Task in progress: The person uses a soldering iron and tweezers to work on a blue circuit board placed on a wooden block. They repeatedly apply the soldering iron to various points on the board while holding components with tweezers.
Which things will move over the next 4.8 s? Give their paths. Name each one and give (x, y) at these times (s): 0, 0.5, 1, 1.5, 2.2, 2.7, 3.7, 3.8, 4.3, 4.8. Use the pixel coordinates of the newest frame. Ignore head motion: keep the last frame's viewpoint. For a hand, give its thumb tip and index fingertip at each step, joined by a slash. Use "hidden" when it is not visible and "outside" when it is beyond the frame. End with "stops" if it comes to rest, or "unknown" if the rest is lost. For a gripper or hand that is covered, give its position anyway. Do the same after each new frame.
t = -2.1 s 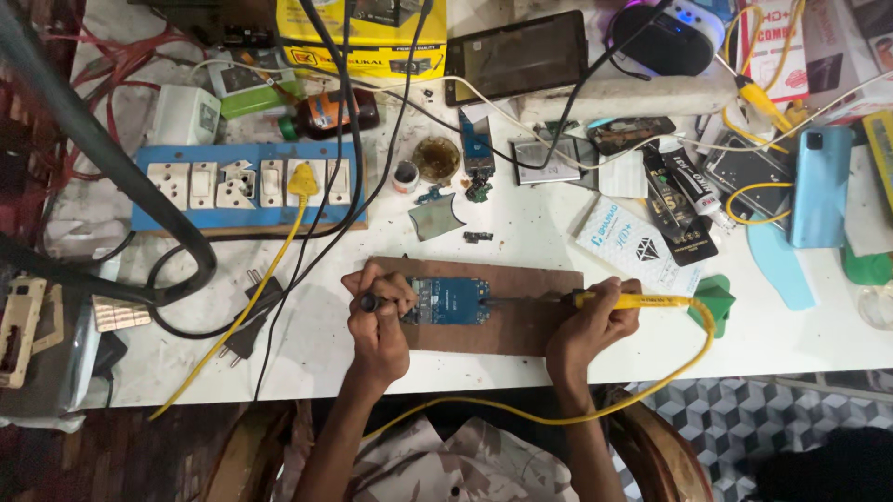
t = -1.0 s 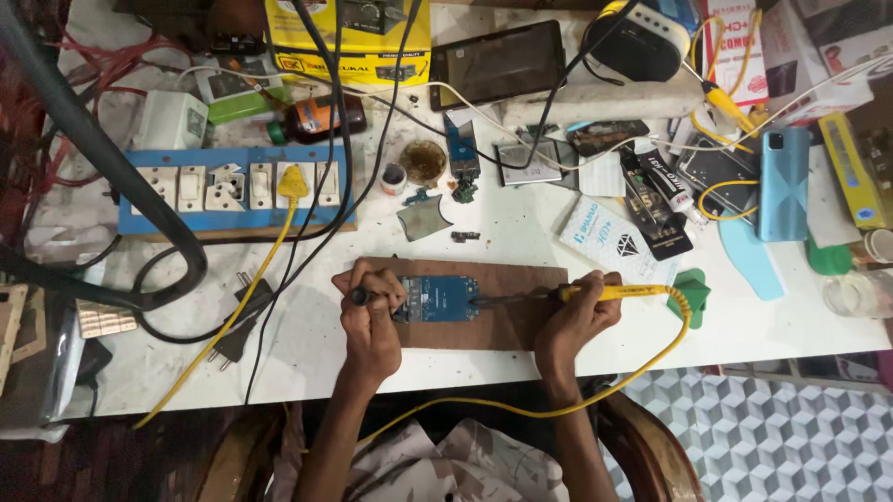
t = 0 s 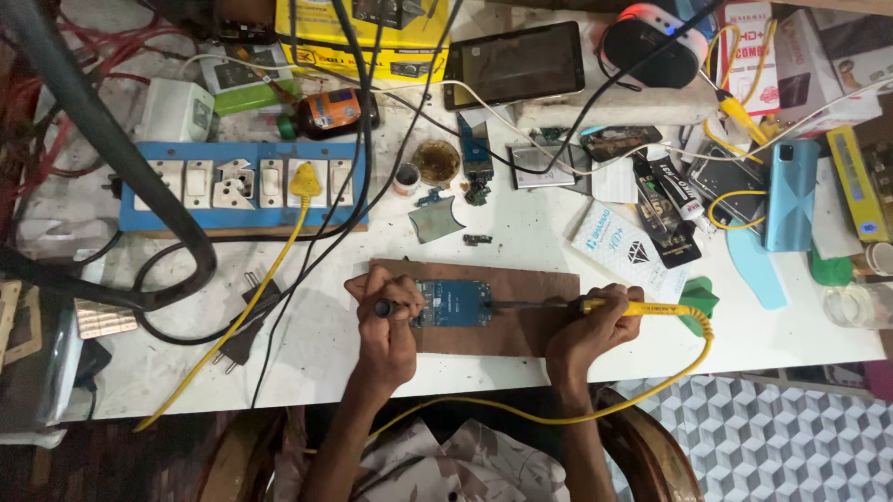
yellow soldering iron: (604, 307) (599, 296) (604, 300) (597, 299) (596, 323) (596, 291) (508, 201) (509, 196) (532, 191) (611, 286)
right hand: (620, 289)/(599, 304) (615, 281)/(595, 296) (618, 282)/(600, 300) (614, 282)/(597, 297) (608, 303)/(589, 324) (606, 269)/(589, 285) (521, 225)/(495, 196) (517, 220)/(493, 191) (529, 189)/(523, 176) (641, 272)/(620, 279)

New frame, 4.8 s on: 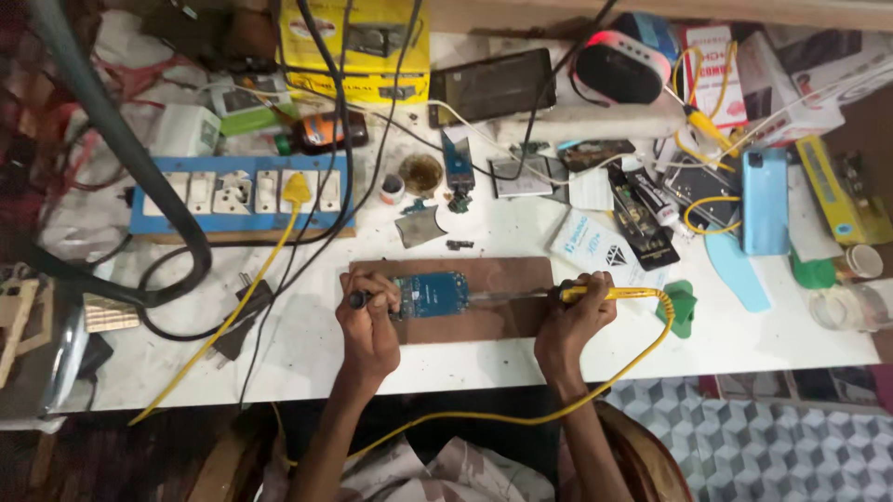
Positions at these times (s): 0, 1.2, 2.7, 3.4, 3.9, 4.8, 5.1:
yellow soldering iron: (579, 293) (579, 309) (576, 302) (578, 312) (552, 316) (574, 293) (577, 300)
thin black-handled tweezers tool: (360, 300) (362, 308) (365, 300) (371, 314) (372, 306) (374, 288) (366, 291)
left hand: (380, 294)/(387, 306) (382, 295)/(389, 309) (388, 288)/(392, 303) (391, 280)/(395, 293) (396, 268)/(400, 282) (393, 284)/(389, 300) (383, 279)/(382, 299)
right hand: (605, 279)/(587, 286) (601, 293)/(579, 304) (601, 290)/(577, 299) (597, 306)/(586, 307) (570, 291)/(552, 294) (595, 276)/(570, 286) (603, 283)/(578, 289)

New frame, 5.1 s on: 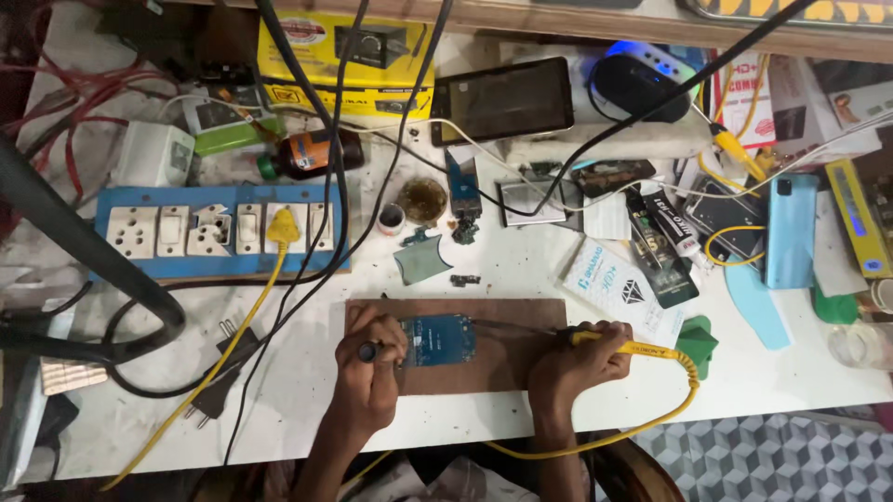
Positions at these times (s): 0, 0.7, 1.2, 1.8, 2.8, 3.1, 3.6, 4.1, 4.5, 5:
yellow soldering iron: (594, 340) (589, 326) (585, 324) (583, 324) (590, 350) stops
thin black-handled tweezers tool: (370, 351) (365, 334) (370, 330) (381, 353) (362, 336) (367, 337) (369, 340) (370, 340) (373, 343) (383, 347)
left hand: (388, 338)/(387, 357) (388, 327)/(390, 346) (392, 334)/(390, 350) (400, 351)/(395, 367) (391, 335)/(393, 350) (393, 334)/(393, 352) (391, 337)/(389, 357) (393, 334)/(389, 355) (395, 340)/(394, 356) (402, 337)/(397, 358)
right hand: (623, 322)/(595, 327) (618, 315)/(586, 322) (606, 313)/(572, 321) (612, 308)/(581, 312) (622, 340)/(588, 347) (622, 340)/(586, 348) (617, 338)/(582, 347) (625, 334)/(590, 342) stops

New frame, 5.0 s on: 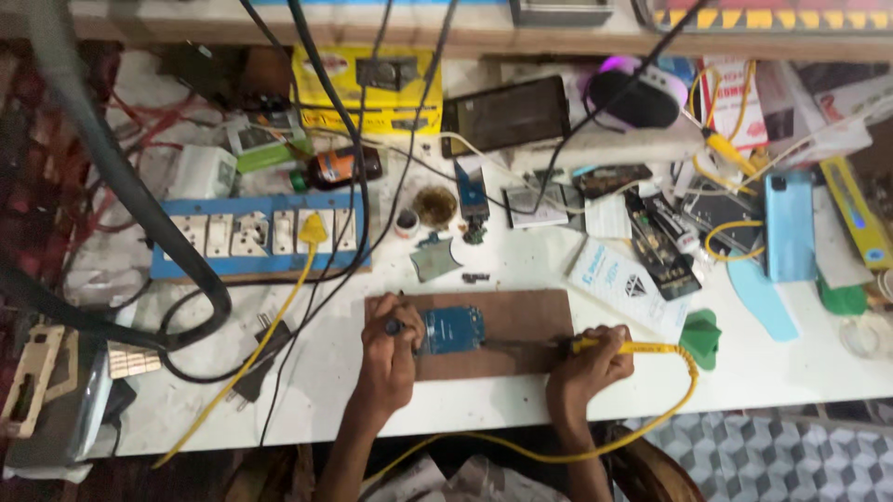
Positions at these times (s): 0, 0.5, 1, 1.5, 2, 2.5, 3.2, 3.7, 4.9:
yellow soldering iron: (593, 344) (601, 343) (547, 332) (539, 341) (529, 322) (531, 319) (495, 235) (511, 244) (552, 302)
thin black-handled tweezers tool: (395, 328) (385, 314) (373, 306) (375, 308) (378, 305) (381, 309) (379, 311) (357, 326) (375, 282)
left hand: (410, 318)/(407, 339) (396, 319)/(403, 334) (388, 305)/(397, 324) (389, 307)/(398, 326) (391, 308)/(394, 333) (391, 308)/(391, 334) (390, 314)/(390, 334) (368, 331)/(394, 333) (395, 281)/(400, 297)
right hand: (624, 330)/(594, 337) (636, 334)/(600, 338) (572, 317)/(546, 328) (568, 324)/(544, 329) (539, 297)/(529, 317) (541, 312)/(530, 323) (477, 233)/(484, 226) (509, 241)/(506, 241) (581, 287)/(548, 304)

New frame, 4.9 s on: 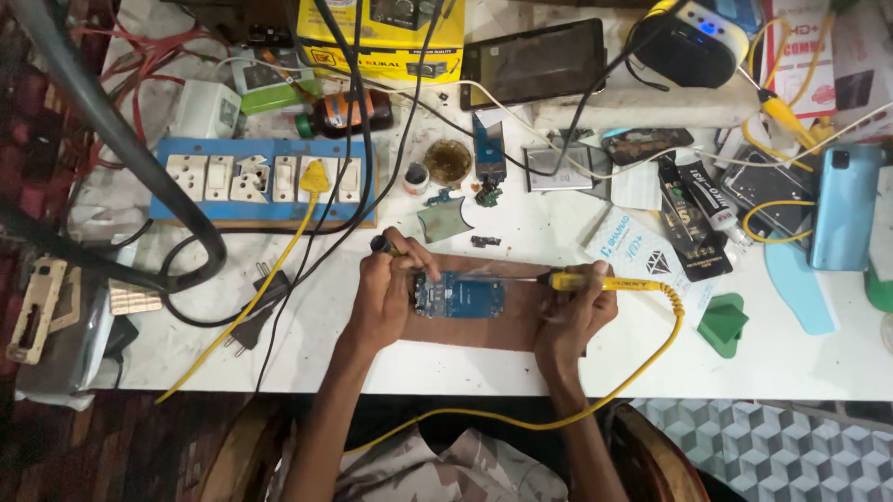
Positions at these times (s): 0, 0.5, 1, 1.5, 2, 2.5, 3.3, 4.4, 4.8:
yellow soldering iron: (572, 282) (565, 284) (561, 286) (556, 301) (597, 287) (623, 315) (616, 346) (587, 312) (581, 312)
thin black-handled tweezers tool: (385, 247) (367, 247) (388, 249) (386, 248) (352, 285) (387, 281) (377, 302) (372, 284) (354, 284)
blue circuit board: (460, 296) (462, 296) (459, 303) (458, 316) (454, 313) (492, 321) (482, 320) (466, 307) (468, 308)
left hand: (406, 248)/(410, 265) (388, 254)/(396, 268) (400, 253)/(406, 271) (405, 254)/(417, 266) (368, 289)/(381, 295) (410, 285)/(420, 292) (402, 299)/(408, 305) (390, 288)/(400, 297) (379, 288)/(388, 295)
right hand: (605, 269)/(567, 283) (590, 268)/(562, 286) (584, 264)/(559, 281) (577, 281)/(551, 292) (631, 276)/(593, 283) (660, 308)/(627, 312) (649, 337)/(616, 341) (621, 300)/(596, 306) (608, 295)/(578, 310)

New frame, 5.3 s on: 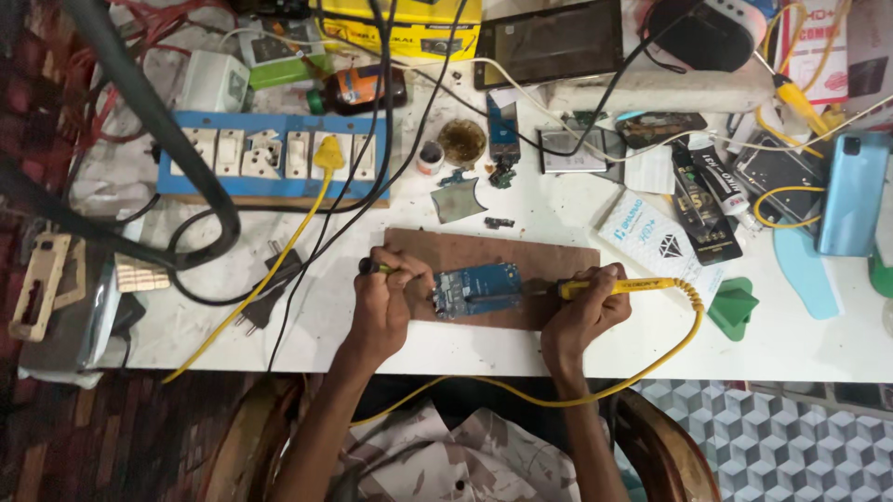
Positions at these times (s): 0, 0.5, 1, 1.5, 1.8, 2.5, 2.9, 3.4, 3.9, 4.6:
yellow soldering iron: (583, 289) (580, 280) (562, 316) (608, 333) (611, 310) (632, 307) (613, 306) (614, 293) (604, 295) (590, 315)
thin black-handled tweezers tool: (375, 266) (377, 271) (381, 271) (376, 261) (366, 306) (385, 280) (409, 245) (411, 251) (413, 261) (422, 247)
blue circuit board: (477, 290) (472, 291) (466, 299) (473, 297) (481, 297) (502, 289) (506, 284) (505, 280) (500, 282) (498, 285)
left hand: (401, 267)/(407, 275) (404, 268)/(406, 275) (404, 268)/(404, 272) (401, 260)/(407, 265) (390, 306)/(400, 310) (411, 273)/(419, 281) (430, 248)/(440, 258) (428, 254)/(436, 258) (433, 267)/(437, 264) (440, 251)/(447, 257)
right hand: (615, 271)/(582, 285) (611, 262)/(580, 276) (562, 299)/(560, 303) (620, 323)/(604, 318) (636, 307)/(615, 303) (667, 305)/(639, 305) (639, 285)/(624, 300) (644, 277)/(616, 290) (634, 276)/(607, 294) (572, 299)/(576, 302)

